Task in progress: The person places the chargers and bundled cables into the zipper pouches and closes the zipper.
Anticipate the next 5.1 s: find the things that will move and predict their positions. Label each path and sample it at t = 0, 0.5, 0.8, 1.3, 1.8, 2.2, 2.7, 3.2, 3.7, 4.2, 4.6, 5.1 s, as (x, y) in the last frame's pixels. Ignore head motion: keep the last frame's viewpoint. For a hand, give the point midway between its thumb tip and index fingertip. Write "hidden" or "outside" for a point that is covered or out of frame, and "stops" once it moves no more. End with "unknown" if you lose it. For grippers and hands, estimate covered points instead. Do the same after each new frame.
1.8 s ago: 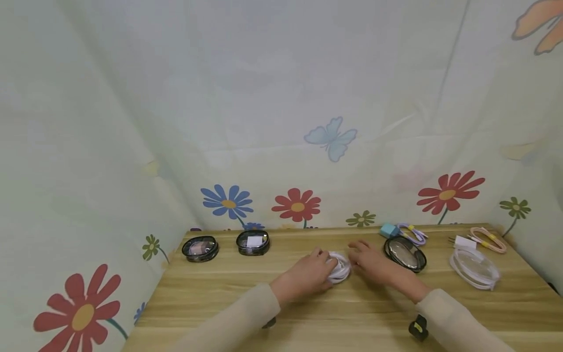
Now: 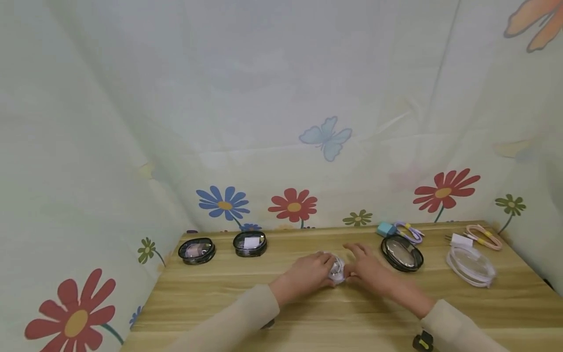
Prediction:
white-rimmed clear zipper pouch: (333, 270) (330, 263) (328, 263) (325, 257) (320, 250) (310, 240) stops
black-rimmed clear zipper pouch: (402, 253) (402, 253) (402, 253) (402, 253) (402, 253) (402, 253) (402, 253) (402, 253) (402, 253) (403, 254) (402, 259) (397, 266)
left hand: (328, 268) (322, 263) (319, 265) (317, 258) (318, 250) (309, 240) (308, 239) (309, 239) (350, 247) (397, 265) (393, 273) (392, 260)
right hand: (339, 276) (341, 268) (341, 268) (331, 264) (327, 257) (329, 259) (334, 261) (349, 252) (382, 232) (402, 234) stops

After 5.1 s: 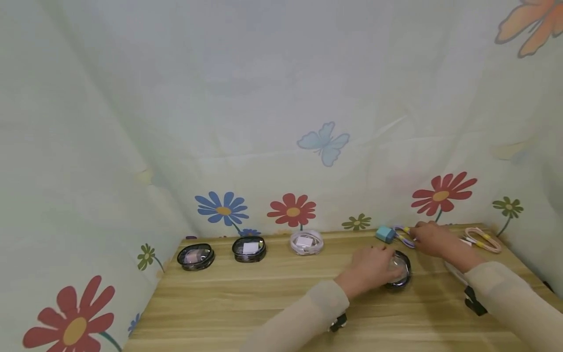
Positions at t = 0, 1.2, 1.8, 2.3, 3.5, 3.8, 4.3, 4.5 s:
black-rimmed clear zipper pouch: (396, 269) (389, 270) (389, 271) (385, 270) (381, 264) (377, 259) stops
bundled purple cable with yellow tie: (407, 237) (406, 237) (405, 235) (405, 234) (402, 230) (393, 241) (391, 253) (391, 254)
left hand: (391, 263) (385, 261) (392, 263) (390, 265) (379, 255) stops
right hand: (404, 238) (405, 247) (401, 236) (400, 237) (395, 230) (386, 241) (383, 253) (383, 256)

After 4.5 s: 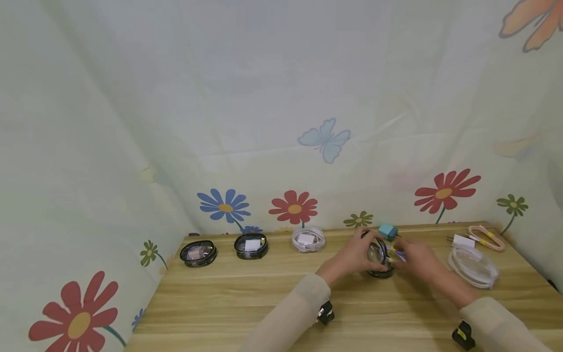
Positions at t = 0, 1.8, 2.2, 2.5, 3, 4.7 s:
bundled purple cable with yellow tie: (392, 252) hidden (380, 261) (379, 262) (383, 263) (387, 266)

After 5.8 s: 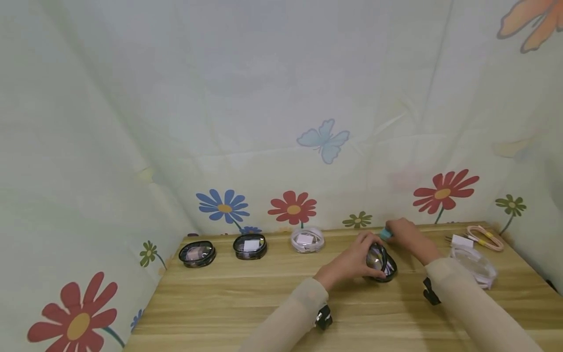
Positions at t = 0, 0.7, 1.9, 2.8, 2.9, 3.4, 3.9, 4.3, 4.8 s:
teal charger plug: (387, 233) (398, 252) (387, 252) (384, 256) (384, 257) (383, 255) (383, 256) (381, 258) (378, 258)
right hand: (380, 235) (390, 254) (375, 252) (374, 257) (374, 257) (371, 255) (371, 256) (369, 254) (372, 260)

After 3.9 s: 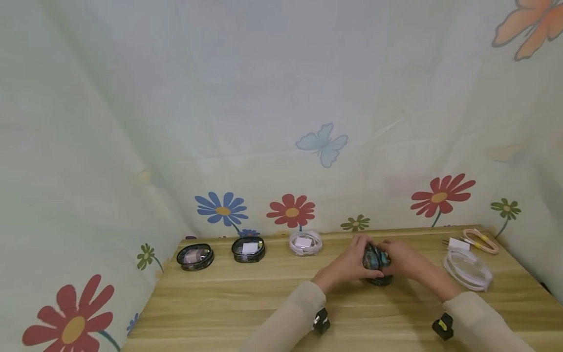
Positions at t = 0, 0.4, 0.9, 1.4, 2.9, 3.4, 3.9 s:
teal charger plug: (381, 259) (379, 260) (377, 261) (376, 262) hidden hidden (370, 265)
right hand: (369, 259) (367, 257) (370, 262) (371, 264) (395, 252) (395, 258) (391, 266)

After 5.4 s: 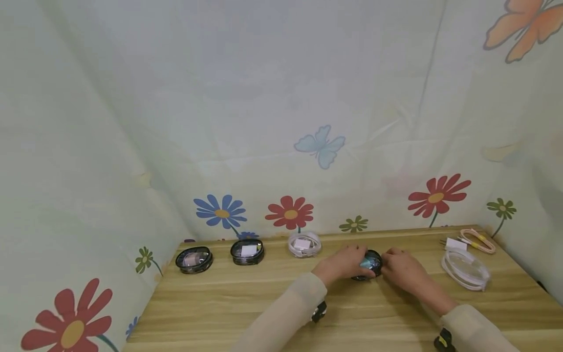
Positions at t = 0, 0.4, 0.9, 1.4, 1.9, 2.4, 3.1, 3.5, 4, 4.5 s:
teal charger plug: (368, 264) (373, 263) (371, 265) (367, 271) (366, 263) (366, 256) (366, 262) (366, 273) (364, 276) (355, 268)
left hand: (362, 261) (364, 262) (365, 263) (364, 268) (362, 261) (366, 262) (362, 271) (359, 281) (354, 282) (351, 268)
right hand: (375, 265) (375, 263) (378, 262) (377, 261) (374, 268) (374, 267) (371, 255) (368, 253) (364, 253) (370, 270)

